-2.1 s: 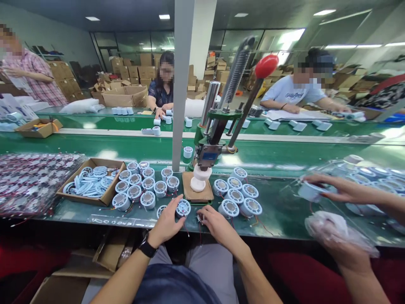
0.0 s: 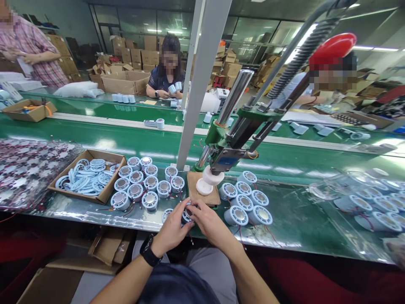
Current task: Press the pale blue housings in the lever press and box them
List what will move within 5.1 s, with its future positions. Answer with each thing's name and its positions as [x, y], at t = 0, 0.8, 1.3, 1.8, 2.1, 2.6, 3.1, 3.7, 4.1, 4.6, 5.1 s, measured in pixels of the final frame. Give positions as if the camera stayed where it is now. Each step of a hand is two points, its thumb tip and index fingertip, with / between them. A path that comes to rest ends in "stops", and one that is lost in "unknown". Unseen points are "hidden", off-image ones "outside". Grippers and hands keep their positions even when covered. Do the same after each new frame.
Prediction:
pale blue housing: [188, 213] [190, 210] [188, 212] [190, 213] [190, 214] [189, 213] [188, 213] [203, 221] [188, 221] stops
pale blue housing: [198, 150] [198, 150] [239, 148] [230, 180] [217, 224] [157, 159] [166, 163] stops
pale blue slotted ring: [167, 215] [167, 215] [167, 215] [167, 215] [167, 215] [167, 215] [166, 213] [173, 220] [186, 219] stops
left hand: [190, 222]/[191, 199] [187, 219]/[189, 197] [183, 220]/[188, 200] [186, 225]/[190, 201] [189, 225]/[194, 205] [191, 226]/[191, 200] [160, 220]/[168, 209] [175, 229]/[180, 208] [191, 227]/[186, 206] [189, 226]/[187, 208] [188, 227]/[185, 208]
right hand: [194, 215]/[183, 208] [261, 161]/[253, 155] [237, 148]/[241, 144] unknown

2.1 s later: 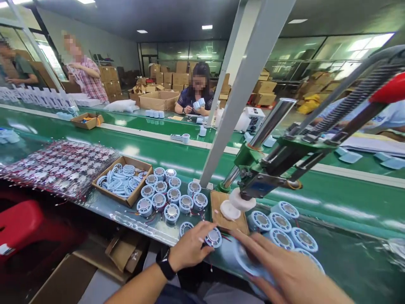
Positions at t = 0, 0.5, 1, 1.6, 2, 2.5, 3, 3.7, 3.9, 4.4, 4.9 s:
press lever with red knob: [392, 89] [392, 89] [392, 89] hidden hidden hidden hidden [363, 82] [368, 84] [391, 91] [394, 89]
pale blue housing: [213, 237] [212, 236] [211, 235] [227, 249] [210, 245] [208, 244] [206, 243] [223, 199] [226, 202] [233, 205] [234, 208]
pale blue housing: [248, 257] [181, 172] [190, 177] stops
pale blue housing: [200, 201] [200, 201] [200, 201] [200, 201] [200, 201] [200, 201] [200, 201] [200, 201] [200, 201] [198, 195] [196, 190]
pale blue slotted ring: [186, 229] [186, 229] [186, 230] [191, 240] [206, 243] [205, 242] [203, 242] [221, 196] [224, 200] hidden hidden
left hand: [210, 250]/[217, 228] [213, 252]/[214, 222] [180, 235]/[189, 226] [194, 250]/[202, 228] [213, 253]/[209, 227] [211, 251]/[209, 229] [209, 252]/[207, 229] [235, 209]/[229, 192] [238, 211]/[230, 191] [236, 210]/[234, 188] [203, 210]/[209, 200]
right hand: [249, 261]/[232, 227] [179, 176]/[182, 170] [193, 196]/[191, 181] [225, 256]/[221, 240] [212, 254]/[217, 232] [210, 252]/[224, 231] [245, 239]/[243, 211] outside/[350, 72] outside/[349, 74] outside/[390, 66] unknown

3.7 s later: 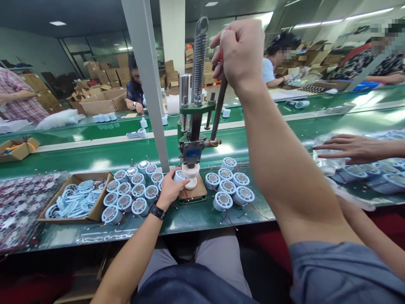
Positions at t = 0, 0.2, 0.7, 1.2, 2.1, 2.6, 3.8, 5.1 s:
press lever with red knob: [221, 57] [224, 58] [236, 61] [236, 60] stops
pale blue housing: [180, 177] [183, 179] [190, 179] [191, 181] [198, 208] [221, 197] hidden hidden
pale blue housing: [165, 188] [165, 188] [161, 184] [157, 179] [168, 198] [168, 198] [184, 216] [181, 216]
pale blue slotted ring: [180, 176] [183, 177] hidden hidden [199, 205] [223, 196] hidden hidden
pale blue slotted ring: hidden hidden hidden hidden hidden [138, 213] [176, 211] [180, 211]
left hand: [188, 181]/[183, 170] [190, 182]/[183, 169] [190, 182]/[185, 165] [168, 194]/[171, 183] [85, 179]/[79, 188] [132, 208]/[137, 203] [172, 211]/[171, 208] [183, 221]/[177, 207]
right hand: [225, 36]/[208, 51] [224, 36]/[208, 52] [242, 33]/[220, 44] unknown

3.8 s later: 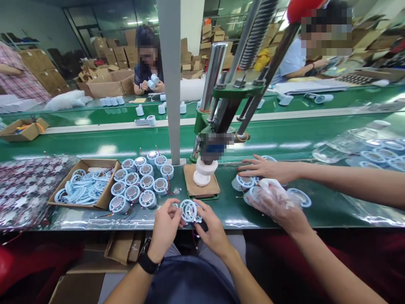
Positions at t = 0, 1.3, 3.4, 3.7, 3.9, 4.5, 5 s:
press lever with red knob: [305, 7] [305, 7] hidden outside [300, 12] stops
pale blue housing: [195, 214] [190, 212] [203, 177] [203, 177] [203, 177] [225, 169] [242, 174]
pale blue slotted ring: [188, 209] [190, 209] hidden hidden hidden [225, 169] [244, 171]
pale blue slotted ring: hidden [170, 207] [162, 219] [175, 209] [174, 205] stops
left hand: [183, 208]/[180, 204] [193, 218]/[187, 203] [161, 224]/[165, 213] [178, 216]/[179, 204] [174, 220]/[177, 207] [106, 175]/[102, 181] [156, 226]/[164, 223]
right hand: [198, 221]/[191, 208] [196, 219]/[197, 195] unknown

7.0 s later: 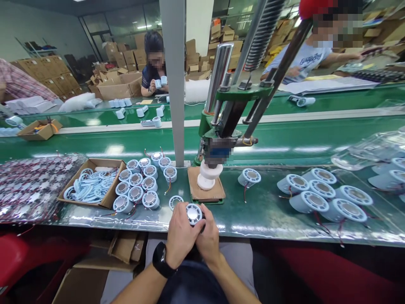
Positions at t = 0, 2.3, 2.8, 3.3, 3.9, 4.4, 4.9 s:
pale blue housing: [194, 215] [206, 178] [219, 177] [239, 183] [245, 180] stops
pale blue housing: [170, 174] [170, 174] [170, 174] [170, 174] [189, 203] [190, 216] [189, 216]
pale blue slotted ring: [176, 202] [178, 211] [180, 209] [177, 213] [176, 215] [190, 213] [189, 214]
pale blue slotted ring: [193, 213] hidden [219, 175] [241, 180] [247, 178] stops
left hand: [197, 220]/[191, 207] [180, 216]/[183, 204] [182, 216]/[185, 201] [178, 221]/[181, 206] [174, 224]/[179, 205] [188, 221]/[190, 199] [188, 221]/[188, 202]
right hand: [199, 219]/[203, 205] [320, 59]/[337, 1] [211, 178]/[226, 165] [228, 194]/[223, 184] [188, 209]/[185, 193] [193, 223]/[194, 203] [191, 222]/[193, 200]

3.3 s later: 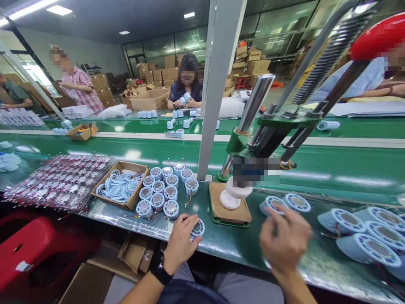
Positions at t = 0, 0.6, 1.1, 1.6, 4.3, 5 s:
pale blue housing: [273, 206] [282, 204] stops
pale blue housing: [192, 186] [212, 218] [212, 232] [210, 233] [250, 200] [271, 210]
pale blue housing: [171, 209] [171, 209] [171, 209] [171, 209] [171, 209] [198, 208]
pale blue slotted ring: [197, 226] [197, 228] [213, 229] [212, 229] [251, 199] [274, 208]
left hand: [198, 235]/[202, 220] [193, 237]/[200, 218] [210, 238]/[214, 214] [210, 238]/[211, 217] [136, 163]/[131, 167] [176, 219]/[182, 212]
right hand: [258, 216]/[252, 204] [211, 225]/[209, 207] [214, 240]/[217, 219] [212, 239]/[216, 215] [241, 196]/[252, 184] [194, 218]/[191, 206]

